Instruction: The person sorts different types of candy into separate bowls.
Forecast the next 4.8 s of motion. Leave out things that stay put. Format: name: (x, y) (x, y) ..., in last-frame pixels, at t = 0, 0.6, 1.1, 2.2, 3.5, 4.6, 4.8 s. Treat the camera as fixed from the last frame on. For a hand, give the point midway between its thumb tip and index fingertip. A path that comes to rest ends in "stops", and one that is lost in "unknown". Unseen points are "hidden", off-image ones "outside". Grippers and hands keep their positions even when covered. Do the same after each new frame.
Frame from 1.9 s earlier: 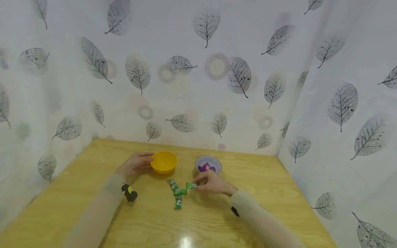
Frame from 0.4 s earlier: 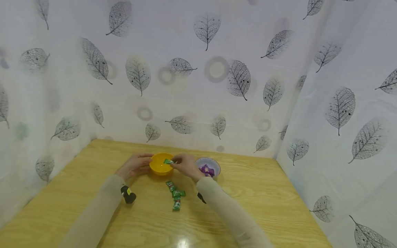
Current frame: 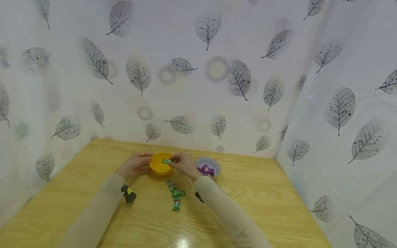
green wrapped candy: (179, 194) (179, 194) (179, 194) (179, 194) (179, 193) (177, 188) (175, 185)
right hand: (168, 163) (170, 168) (176, 182) (180, 193) (180, 193) (178, 188) (176, 186)

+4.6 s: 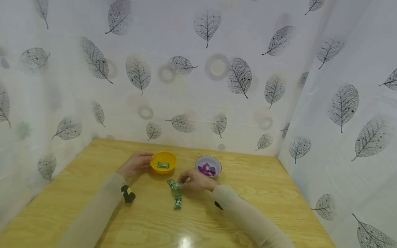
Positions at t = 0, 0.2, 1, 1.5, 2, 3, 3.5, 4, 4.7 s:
green wrapped candy: (177, 187) (176, 184) (174, 170) (171, 166) (166, 163) stops
right hand: (178, 187) (177, 185) (174, 172) (171, 167) (167, 163) (170, 166) (172, 174) (178, 187) (177, 200)

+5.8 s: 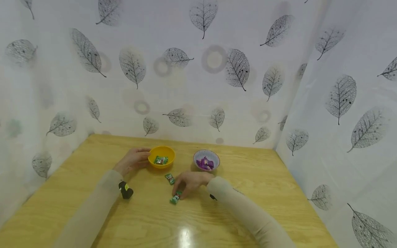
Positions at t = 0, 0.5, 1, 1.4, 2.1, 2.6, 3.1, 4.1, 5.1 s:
green wrapped candy: (176, 197) (174, 196) (175, 191) (174, 183) (173, 163) (167, 158) (164, 160) (164, 161) hidden
right hand: (176, 198) (175, 197) (175, 193) (174, 185) (172, 165) (168, 159) (164, 156) (168, 166) (169, 182)

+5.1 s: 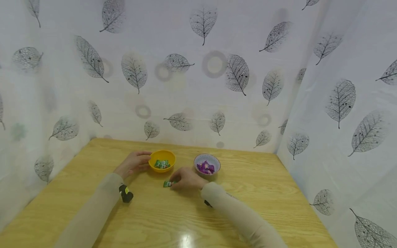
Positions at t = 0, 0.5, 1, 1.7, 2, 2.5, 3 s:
green wrapped candy: (169, 184) (172, 187) (171, 188) (170, 177) (169, 174) (168, 162) (166, 158)
right hand: (170, 186) (172, 188) (173, 187) (169, 179) (169, 174) (168, 164) (167, 158)

